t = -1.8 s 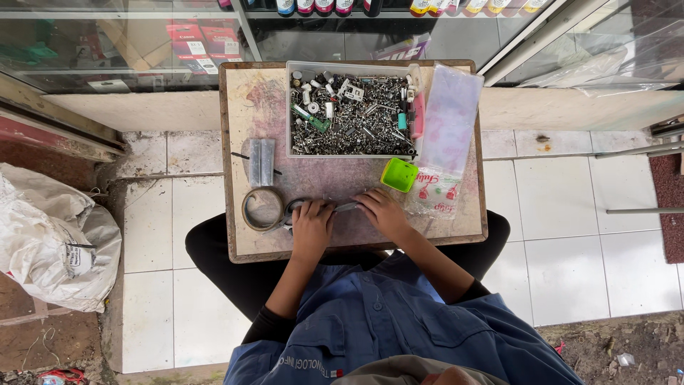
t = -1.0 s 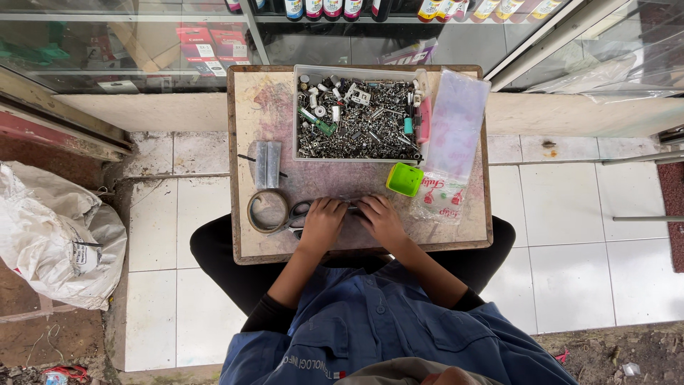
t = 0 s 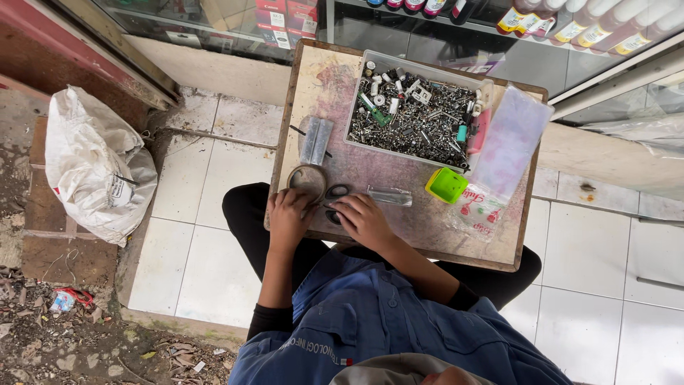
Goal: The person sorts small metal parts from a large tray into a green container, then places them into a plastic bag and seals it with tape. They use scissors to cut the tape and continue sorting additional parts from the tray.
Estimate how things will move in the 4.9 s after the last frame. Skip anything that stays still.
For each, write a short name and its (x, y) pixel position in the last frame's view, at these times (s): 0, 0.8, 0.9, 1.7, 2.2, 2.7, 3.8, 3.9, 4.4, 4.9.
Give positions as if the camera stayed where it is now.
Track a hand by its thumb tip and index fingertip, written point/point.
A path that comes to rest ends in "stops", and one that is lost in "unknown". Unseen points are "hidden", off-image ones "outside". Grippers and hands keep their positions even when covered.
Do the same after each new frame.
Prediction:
roll of clear tape: (307, 183) (409, 215) (409, 209) (384, 201) (396, 202) (379, 195) (322, 192) (329, 191) (367, 187) (400, 196)
black-handled scissors: (329, 201) (329, 201) (329, 201) (329, 201) (329, 201) (329, 201) (336, 205) (338, 207) (423, 234) (408, 234)
left hand: (316, 205)/(312, 198) (389, 220)/(397, 220) (383, 208)/(394, 205) (377, 202)/(379, 204) (403, 213)/(403, 222) (408, 220)/(381, 222) (332, 241)/(326, 216) (335, 235)/(331, 215) (345, 220)/(356, 212) (372, 238)/(379, 219)
right hand: (335, 211)/(331, 205) (424, 222)/(428, 204) (425, 223)/(430, 204) (400, 219)/(400, 208) (408, 197)/(407, 194) (406, 210)/(406, 207) (343, 216)/(336, 196) (344, 212)/(337, 193) (418, 255)/(399, 228) (411, 255)/(380, 245)

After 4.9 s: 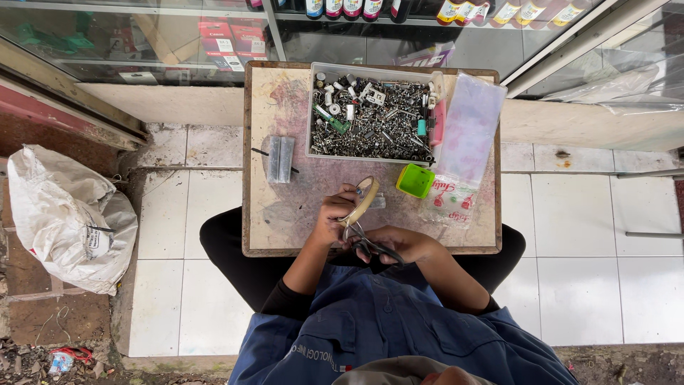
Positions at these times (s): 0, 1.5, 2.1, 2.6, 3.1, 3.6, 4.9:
roll of clear tape: (361, 202) (293, 199) stops
black-handled scissors: (367, 242) (375, 205) (361, 206) (317, 179) (317, 173) stops
left hand: (340, 249)/(348, 227) (317, 215)/(300, 209) (333, 203)/(331, 205) (316, 205)/(314, 205) (348, 197)/(349, 186) (353, 198)/(349, 185) (358, 208)/(352, 196)
right hand: (377, 260)/(347, 255) (376, 209)/(376, 187) (364, 209)/(363, 182) (330, 185)/(324, 167) (360, 188)/(361, 184) (381, 198)/(375, 185) (378, 199)/(364, 188)

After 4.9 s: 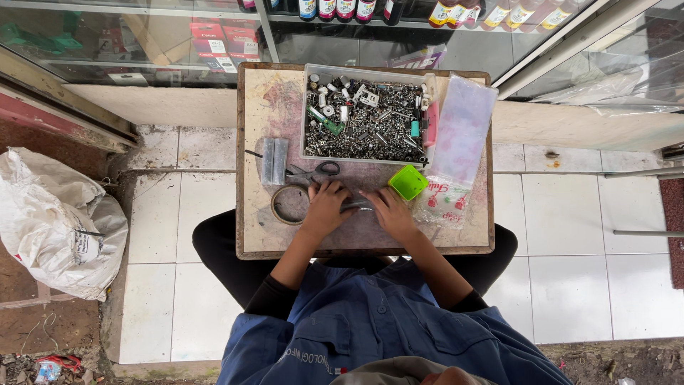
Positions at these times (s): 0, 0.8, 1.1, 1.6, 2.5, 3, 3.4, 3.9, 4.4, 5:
small folded plastic bag of metal parts: (359, 203) (362, 206) (362, 207) (358, 209) (356, 208) (357, 209) (362, 212) (355, 205) (357, 218) (354, 216)
left hand: (354, 210)/(348, 199) (351, 215)/(351, 214) (350, 217)/(353, 216) (353, 214)/(350, 217) (353, 212)/(353, 215) (352, 212)/(351, 214) (353, 211)/(352, 214) (330, 208)/(334, 201) (349, 208)/(343, 202) (342, 196)/(343, 206)
right hand: (375, 202)/(361, 191) (375, 205)/(364, 202) (366, 207)/(363, 204) (362, 206)/(366, 208) (364, 212)/(356, 197) (359, 209)/(358, 201) (364, 228)/(363, 220) (360, 211)/(363, 205) (360, 215)/(355, 216) (354, 214)/(355, 205)

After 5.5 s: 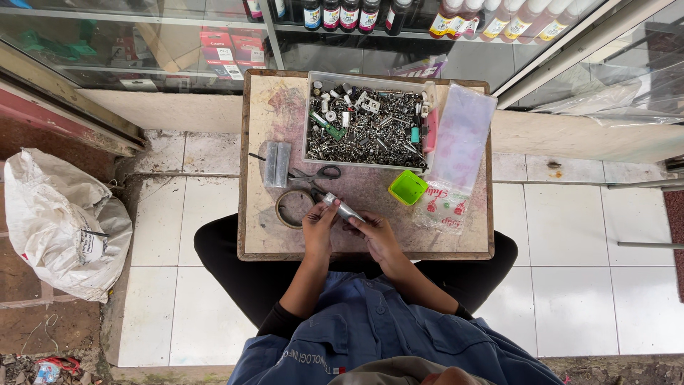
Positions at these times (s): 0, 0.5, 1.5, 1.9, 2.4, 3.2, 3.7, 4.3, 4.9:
small folded plastic bag of metal parts: (344, 210) (343, 207) (256, 163) (257, 157) (259, 163) stops
small green container: (408, 187) (408, 187) (408, 187) (408, 187) (408, 187) (408, 185) (352, 203) (348, 192) (353, 193)
small yellow container: hidden hidden hidden hidden hidden (397, 195) (376, 189) (427, 180) (391, 201)
left hand: (339, 199)/(337, 199) (343, 202)/(339, 200) (264, 160)/(254, 141) (284, 163)/(268, 143) (285, 189)/(266, 168) (328, 211)/(319, 195) (357, 223)/(344, 186) (348, 205)/(339, 171) (355, 207)/(346, 171)
right hand: (349, 219)/(348, 214) (353, 217)/(351, 216) (360, 221)/(346, 215) (357, 223)/(341, 222) (373, 226)/(363, 225) (404, 212)/(416, 189) (360, 218)/(363, 215) (418, 197)/(442, 173) (387, 215)/(393, 181)

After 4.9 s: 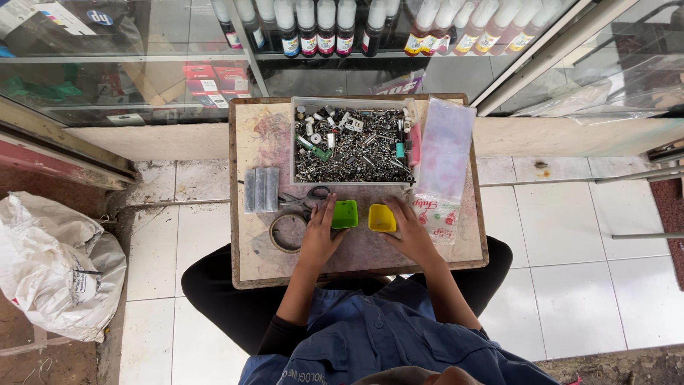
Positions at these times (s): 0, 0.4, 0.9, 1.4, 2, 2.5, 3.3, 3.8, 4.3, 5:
left hand: (348, 226)/(336, 191) (349, 231)/(334, 197) (340, 233)/(329, 209) (347, 225)/(336, 202) (323, 238)/(310, 221) (341, 242)/(333, 225) stops
right hand: (380, 232)/(382, 198) (353, 168)/(348, 168) (359, 166)/(358, 161) (353, 213)/(348, 203) (361, 177)/(361, 173) (370, 167)/(367, 161) (366, 176)/(364, 165) (373, 166)/(369, 161) (360, 204)/(354, 199) (356, 170)/(354, 165)

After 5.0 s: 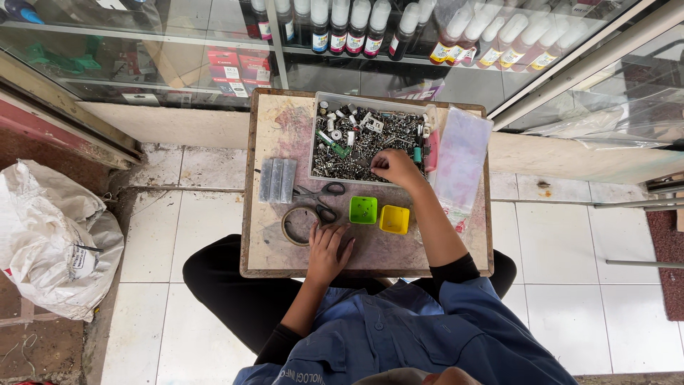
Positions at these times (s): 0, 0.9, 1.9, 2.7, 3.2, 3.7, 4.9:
right hand: (372, 170)/(370, 165) (360, 168)/(357, 165) (340, 175)/(341, 168) (378, 186)/(373, 178) (377, 154)/(376, 147) (379, 160)/(378, 154) (364, 172)/(364, 168)

